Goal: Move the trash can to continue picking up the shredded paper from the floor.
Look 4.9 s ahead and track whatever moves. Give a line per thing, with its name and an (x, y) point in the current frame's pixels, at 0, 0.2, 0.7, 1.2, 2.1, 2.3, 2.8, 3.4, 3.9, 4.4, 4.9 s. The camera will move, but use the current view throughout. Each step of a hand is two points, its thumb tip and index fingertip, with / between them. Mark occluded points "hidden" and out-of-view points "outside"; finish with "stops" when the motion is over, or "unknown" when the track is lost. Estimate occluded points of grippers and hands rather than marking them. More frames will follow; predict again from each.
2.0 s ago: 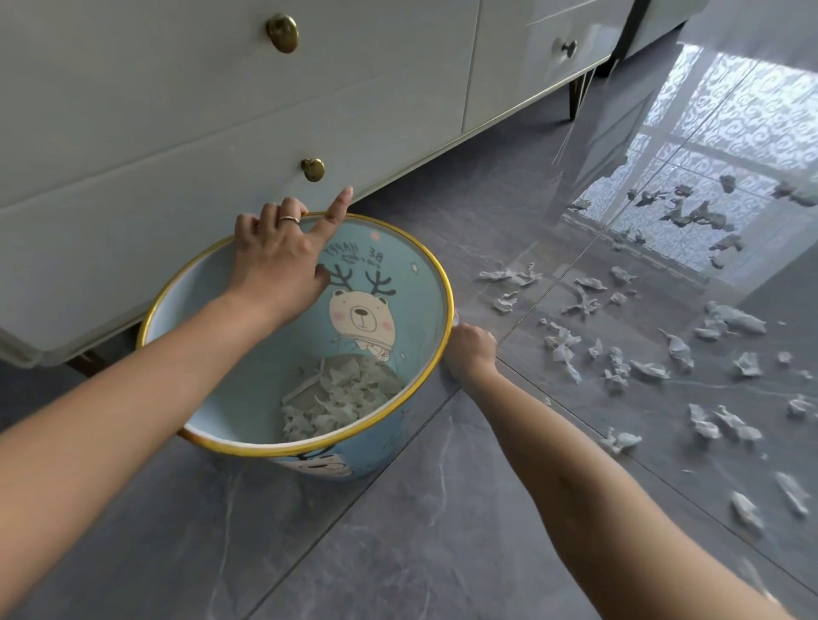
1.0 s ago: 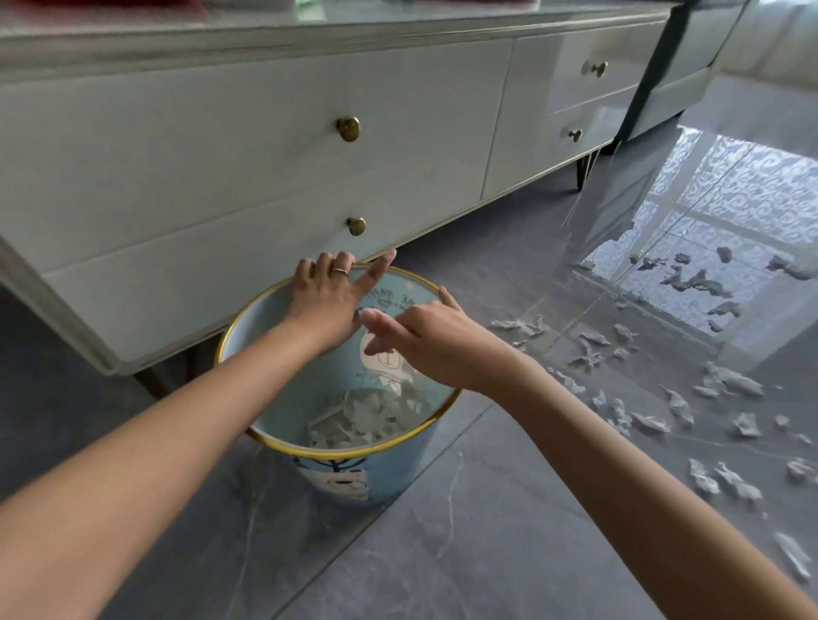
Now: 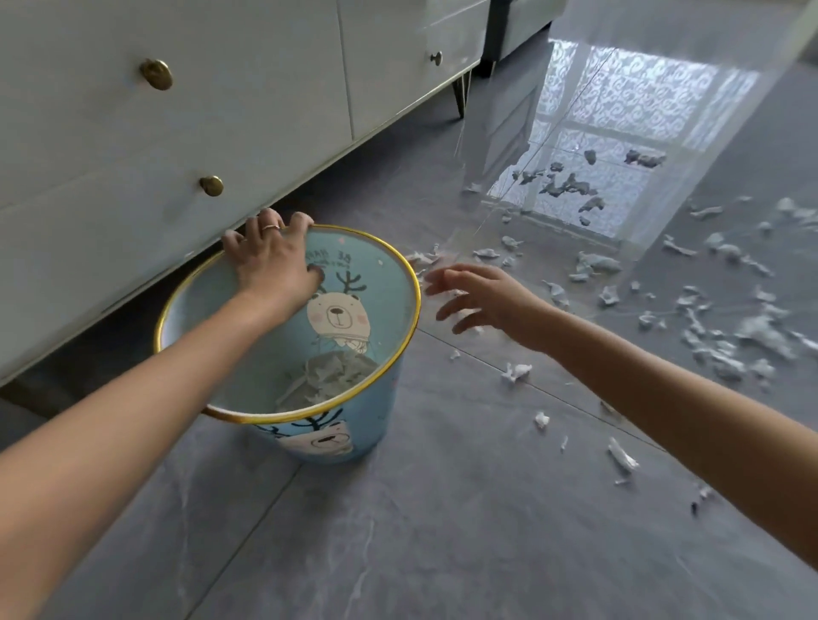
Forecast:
blue trash can with gold rim: (294, 340) (290, 335) (288, 332) (296, 337) (297, 341) (298, 341) (302, 343) (304, 343) (303, 346) (306, 347) (283, 317)
small bunch of white paper scraps: (516, 372) (516, 372) (516, 372) (488, 357) hidden hidden (376, 276) hidden hidden hidden hidden
left hand: (314, 262)/(301, 219) (328, 267)/(300, 224) (320, 277)/(300, 225) (323, 281)/(313, 229) (327, 280)/(316, 230) (331, 279)/(319, 230) (336, 273)/(322, 223) (334, 280)/(325, 226) (330, 280)/(323, 224) (335, 268)/(329, 217) (344, 244)/(296, 204)
right hand: (442, 279)/(426, 280) (536, 345)/(539, 327) (553, 421)/(615, 423) (456, 372)/(508, 337) (483, 289)/(475, 303) (436, 222)/(435, 249) (371, 226)/(348, 274) (483, 396)/(495, 389) (486, 290)/(487, 291) (390, 265)/(374, 265) (488, 277)/(490, 259)

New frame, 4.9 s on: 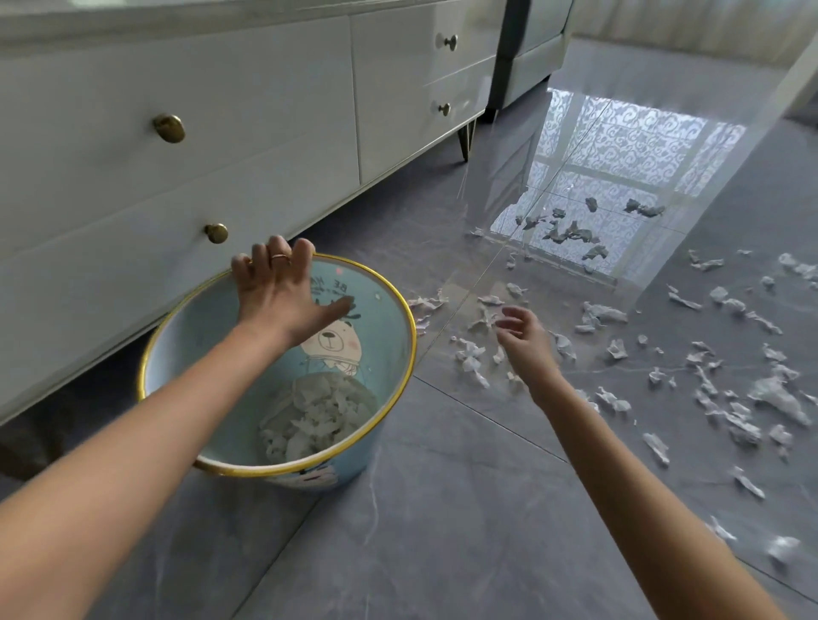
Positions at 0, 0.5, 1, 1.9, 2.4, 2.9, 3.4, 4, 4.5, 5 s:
blue trash can with gold rim: (281, 373) (271, 353) (272, 356) (282, 356) (293, 353) (306, 344) (305, 341) (307, 341) (313, 341) (386, 385)
wad of white paper scraps: (427, 306) (427, 306) (425, 305) (330, 263) hidden hidden hidden hidden hidden hidden
handful of white paper scraps: (487, 316) (487, 316) (487, 316) (487, 316) (487, 316) (466, 300) (458, 282) (440, 242) hidden hidden
left hand: (350, 298)/(303, 256) (336, 255)/(289, 247) (335, 260)/(286, 243) (327, 275)/(289, 236) (355, 273)/(313, 238) (362, 262)/(327, 228) (361, 261)/(324, 229) (361, 266)/(325, 231) (347, 271)/(328, 231) (434, 294)/(410, 254)
right hand: (497, 334)/(498, 314) (429, 341)/(461, 315) (413, 310)/(412, 303) (314, 201)/(301, 251) (457, 313)/(472, 291) (449, 301)/(475, 290) (456, 331)/(461, 330) (434, 187)/(434, 223) (391, 259)/(395, 230) (514, 350)/(494, 355)

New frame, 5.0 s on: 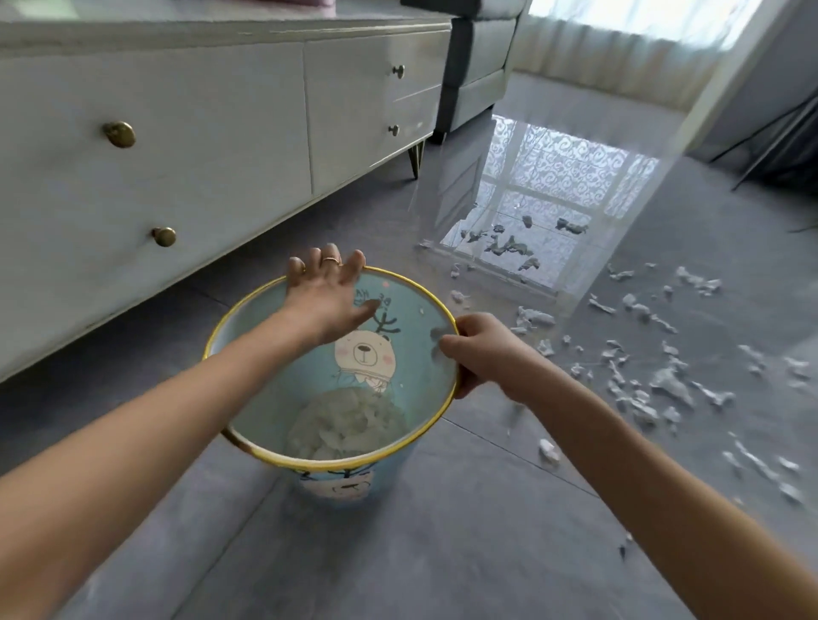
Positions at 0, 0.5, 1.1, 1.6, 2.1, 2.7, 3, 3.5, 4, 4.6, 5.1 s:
blue trash can with gold rim: (335, 381) (423, 456) (476, 487) (481, 501) (479, 501) (493, 513) (501, 524) (455, 499) (387, 416) (416, 413) (436, 438)
bunch of white paper strips: (754, 463) (754, 463) (777, 568) (629, 516) (631, 517) (599, 550) (570, 579) hidden hidden hidden hidden
handful of white paper scraps: hidden hidden hidden hidden hidden hidden hidden hidden hidden (650, 406) (641, 392)
left hand: (380, 297)/(358, 261) (517, 351)/(471, 329) (577, 382)/(525, 358) (581, 399)/(523, 369) (575, 400)/(528, 373) (557, 404)/(558, 360) (534, 420)/(542, 366) (520, 398)/(533, 375) (446, 348)/(443, 338) (498, 359)/(477, 342) (509, 360)/(474, 349)
right hand: (448, 344)/(432, 350) (562, 470)/(542, 459) (745, 548)/(798, 558) (600, 533)/(625, 488) (636, 510)/(643, 523) (604, 415)/(604, 450) (620, 402)/(584, 420) (551, 389)/(544, 396) (560, 349)/(567, 369) (616, 463)/(658, 444) (610, 405)/(644, 392)

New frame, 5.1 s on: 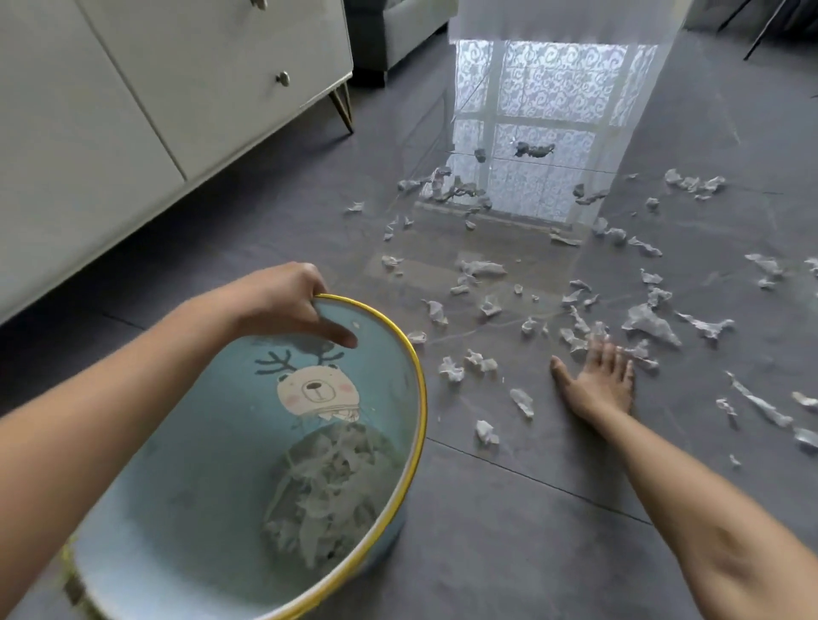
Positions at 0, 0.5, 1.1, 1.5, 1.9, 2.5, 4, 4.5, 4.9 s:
blue trash can with gold rim: (253, 467) (267, 457) (266, 450) (270, 450) (272, 449) (262, 456) (276, 441) (285, 450) (284, 446)
handful of white paper scraps: (585, 339) (514, 386) (491, 377) (388, 290) hidden hidden hidden hidden hidden
bunch of crumpled white paper scraps: (469, 364) (469, 364) (469, 364) (469, 364) (469, 364) (469, 364) (462, 281) hidden hidden
small crumpled white paper scrap: hidden hidden hidden hidden hidden hidden (478, 443) (478, 443) (483, 423)
right hand: (557, 359)/(600, 335) (501, 420)/(523, 384) (474, 368)/(482, 403) (348, 244)/(385, 292) (423, 241)/(360, 283) (474, 407)/(524, 364) (447, 271)/(438, 254) (449, 260)/(427, 248) (474, 424)/(496, 422)

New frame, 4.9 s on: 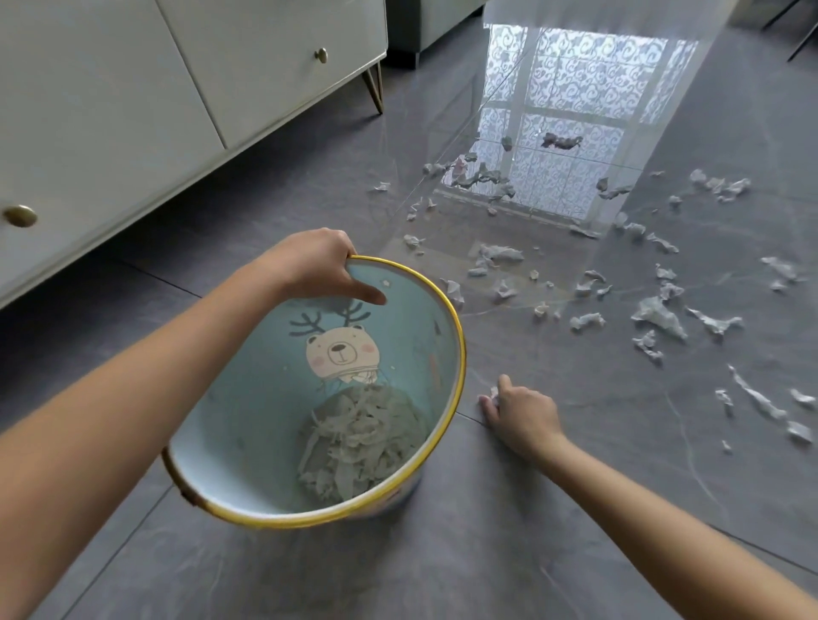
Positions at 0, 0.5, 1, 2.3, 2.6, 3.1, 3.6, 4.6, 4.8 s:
blue trash can with gold rim: (317, 391) (320, 392) (494, 388) outside outside outside outside outside outside
small crumpled white paper scrap: (493, 395) (482, 260) hidden hidden hidden hidden hidden hidden hidden
left hand: (387, 299)/(346, 293) (388, 299)/(343, 293) (570, 281)/(497, 262) outside outside outside outside outside outside
right hand: (485, 395)/(505, 396) (472, 224)/(468, 246) (750, 277)/(743, 295) outside outside outside outside outside outside

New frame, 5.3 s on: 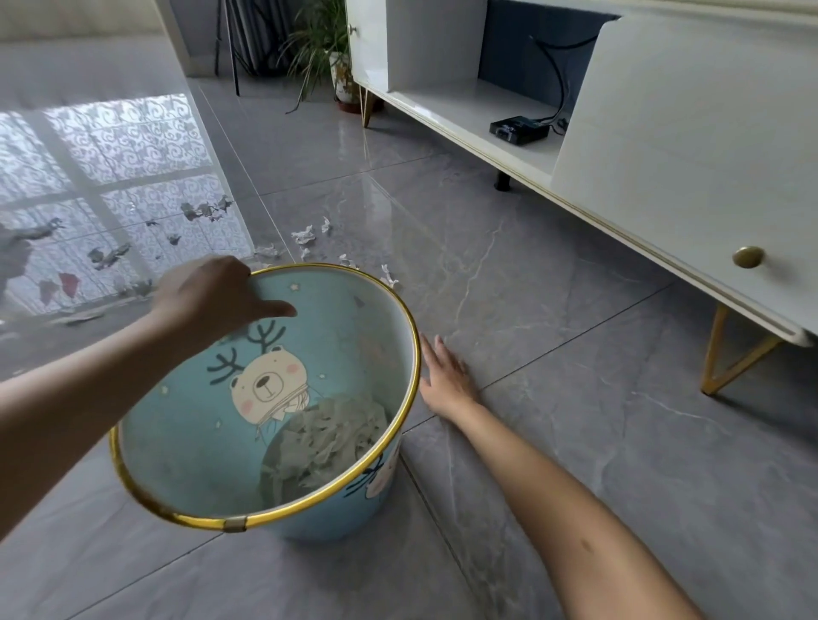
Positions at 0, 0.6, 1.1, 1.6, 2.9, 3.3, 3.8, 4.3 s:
blue trash can with gold rim: (271, 401) (270, 400) (193, 403) outside outside outside outside outside
left hand: (297, 304)/(238, 308) (296, 304)/(233, 315) (177, 299)/(95, 332) outside unknown
right hand: (418, 371)/(424, 333) (460, 373)/(449, 364) (256, 264)/(193, 240) outside outside outside outside outside

